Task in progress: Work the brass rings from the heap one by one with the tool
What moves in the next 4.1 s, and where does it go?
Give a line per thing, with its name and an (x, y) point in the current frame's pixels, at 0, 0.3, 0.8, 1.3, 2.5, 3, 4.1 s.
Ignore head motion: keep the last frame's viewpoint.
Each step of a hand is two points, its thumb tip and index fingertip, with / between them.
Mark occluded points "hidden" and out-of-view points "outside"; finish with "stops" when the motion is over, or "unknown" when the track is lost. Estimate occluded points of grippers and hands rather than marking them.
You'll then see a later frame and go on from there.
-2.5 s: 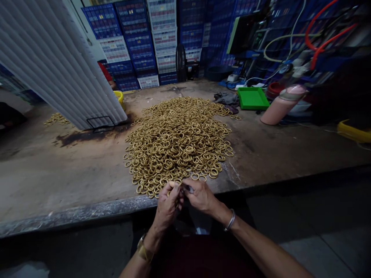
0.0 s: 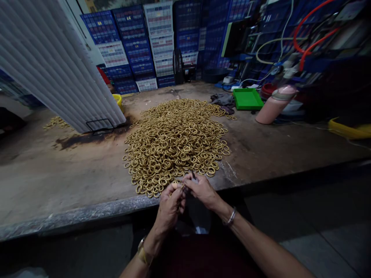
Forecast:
small dark-bladed hand tool: (194, 178) (186, 191) (193, 178) (187, 174) (198, 178) (201, 183) (194, 178)
bunch of brass rings: (179, 205) (180, 209) (182, 216) hidden hidden hidden hidden
brass ring: (183, 186) (181, 186) (198, 209) hidden hidden hidden hidden
brass ring: hidden hidden hidden hidden (186, 180) (190, 185) (184, 197)
left hand: (183, 187)/(183, 191) (181, 186)/(181, 190) (195, 208)/(194, 215) (193, 220)/(192, 216) (190, 183)/(190, 184) (188, 187)/(188, 190) (182, 191)/(186, 193)
right hand: (184, 180)/(184, 184) (188, 192)/(184, 193) (194, 182)/(190, 178) (187, 176)/(187, 173) (188, 178)/(188, 180) (194, 182)/(193, 186) (194, 182)/(193, 176)

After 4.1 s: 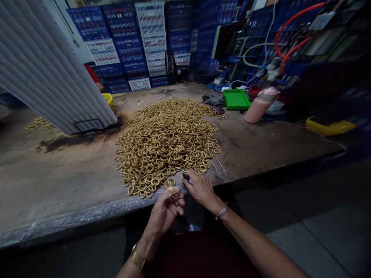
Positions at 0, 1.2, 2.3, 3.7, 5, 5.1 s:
small dark-bladed hand tool: (186, 177) (185, 178) (194, 182) (188, 190) (178, 184) (181, 183)
left hand: (173, 190)/(178, 191) (180, 187)/(177, 182) (185, 188)/(188, 190) (183, 185)/(186, 193) (170, 184)/(172, 188) (171, 184)/(173, 188)
right hand: (186, 180)/(185, 175) (186, 182)/(187, 179) (185, 181)/(186, 187) (192, 193)/(187, 193) (175, 185)/(174, 185) (174, 183)/(175, 185)

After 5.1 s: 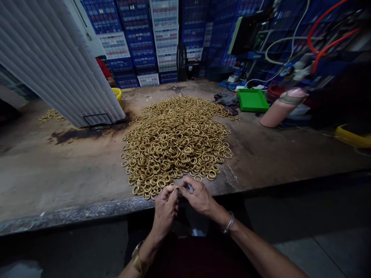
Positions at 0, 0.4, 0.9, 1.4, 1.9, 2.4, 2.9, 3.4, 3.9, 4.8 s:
small dark-bladed hand tool: (188, 188) (190, 185) (185, 195) (188, 183) (174, 183) (191, 181) (193, 182) (187, 193) (187, 196) (185, 199)
brass ring: (177, 188) (180, 189) (179, 191) (178, 201) hidden hidden hidden hidden hidden hidden
bunch of brass rings: hidden hidden hidden (173, 223) (165, 217) hidden hidden hidden hidden hidden
left hand: (178, 189)/(179, 193) (179, 191)/(181, 198) (179, 190)/(180, 198) (177, 202)/(180, 210) (166, 202)/(169, 205) (182, 195)/(183, 187) (184, 191)/(184, 193) (180, 190)/(180, 194) (181, 194)/(179, 197) (177, 201)/(177, 204)
right hand: (181, 187)/(181, 190) (180, 185)/(183, 192) (186, 196)/(184, 198) (187, 187)/(185, 183) (177, 187)/(175, 184) (182, 184)/(186, 185) (183, 184)/(184, 188) (188, 195)/(185, 196) (189, 199)/(183, 199) (184, 202)/(182, 207)

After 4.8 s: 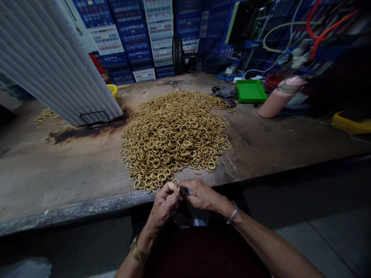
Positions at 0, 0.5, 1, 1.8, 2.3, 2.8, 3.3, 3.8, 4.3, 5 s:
small dark-bladed hand tool: (185, 191) (200, 171) (198, 173) (194, 181) (196, 178) (186, 189) (190, 168) (183, 148) (193, 162) (193, 165)
bunch of brass rings: hidden (170, 209) (174, 205) hidden hidden hidden (176, 207) (170, 203) (172, 193) hidden
brass ring: (198, 171) (198, 171) (195, 174) (184, 186) (185, 184) (182, 183) (180, 187) hidden hidden hidden
brass ring: hidden hidden hidden hidden hidden hidden hidden hidden (186, 161) (183, 171)
left hand: (178, 193)/(177, 195) (173, 188)/(179, 195) (176, 186)/(178, 190) (184, 186)/(185, 190) (183, 186)/(185, 191) (182, 185)/(182, 190) (179, 189)/(183, 195) (172, 188)/(175, 189) (174, 174)/(174, 180) (184, 177)/(187, 171)
right hand: (184, 193)/(183, 198) (200, 172)/(200, 170) (196, 174)/(196, 172) (184, 181)/(186, 187) (185, 178)/(185, 184) (190, 192)/(185, 194) (191, 170)/(187, 166) (184, 150)/(183, 148) (185, 160)/(184, 163) (185, 171)/(189, 173)

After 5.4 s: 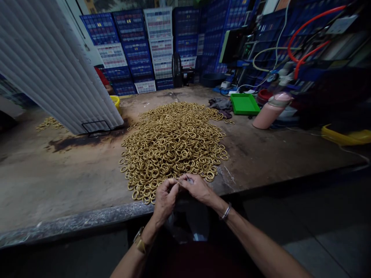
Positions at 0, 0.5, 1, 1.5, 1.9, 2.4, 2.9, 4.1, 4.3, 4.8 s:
small dark-bladed hand tool: (189, 181) (194, 178) (189, 181) (192, 182) (184, 191) (188, 183) (191, 186) (186, 193) stops
brass ring: (177, 181) (174, 182) (179, 184) (181, 185) (179, 187) (171, 206) hidden hidden hidden hidden
left hand: (179, 184)/(181, 186) (177, 183)/(176, 184) (180, 187)/(181, 189) (178, 186)/(179, 189) (179, 188)/(179, 193) (175, 186)/(177, 190) (177, 188)/(177, 189) (182, 190)/(182, 195) stops
right hand: (180, 180)/(181, 184) (185, 176)/(182, 177) (181, 179)/(182, 185) (184, 181)/(184, 185) (189, 193)/(183, 192) (179, 183)/(180, 193) (182, 185)/(181, 188) (188, 196)/(183, 195) stops

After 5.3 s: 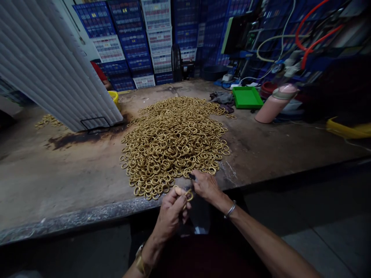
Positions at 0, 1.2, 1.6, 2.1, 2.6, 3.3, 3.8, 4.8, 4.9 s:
small dark-bladed hand tool: (192, 176) (197, 170) (193, 175) (191, 178) (194, 175) (186, 182) (190, 177) stops
brass ring: hidden (188, 179) (182, 181) (181, 180) (184, 182) (181, 182) (176, 203) hidden hidden
left hand: (185, 194)/(185, 197) (181, 181)/(181, 178) (180, 181)/(182, 180) (181, 183)/(183, 182) (183, 182)/(184, 187) (184, 186)/(184, 192) (179, 185)/(181, 186) (181, 184)/(182, 188) (181, 185)/(183, 189)
right hand: (195, 180)/(192, 178) (187, 174)/(190, 176) (182, 178)/(187, 181) (182, 177)/(184, 182) (186, 175)/(186, 180) (190, 186)/(185, 186) (181, 182)/(184, 187) (183, 178)/(185, 185) (182, 179)/(185, 184)

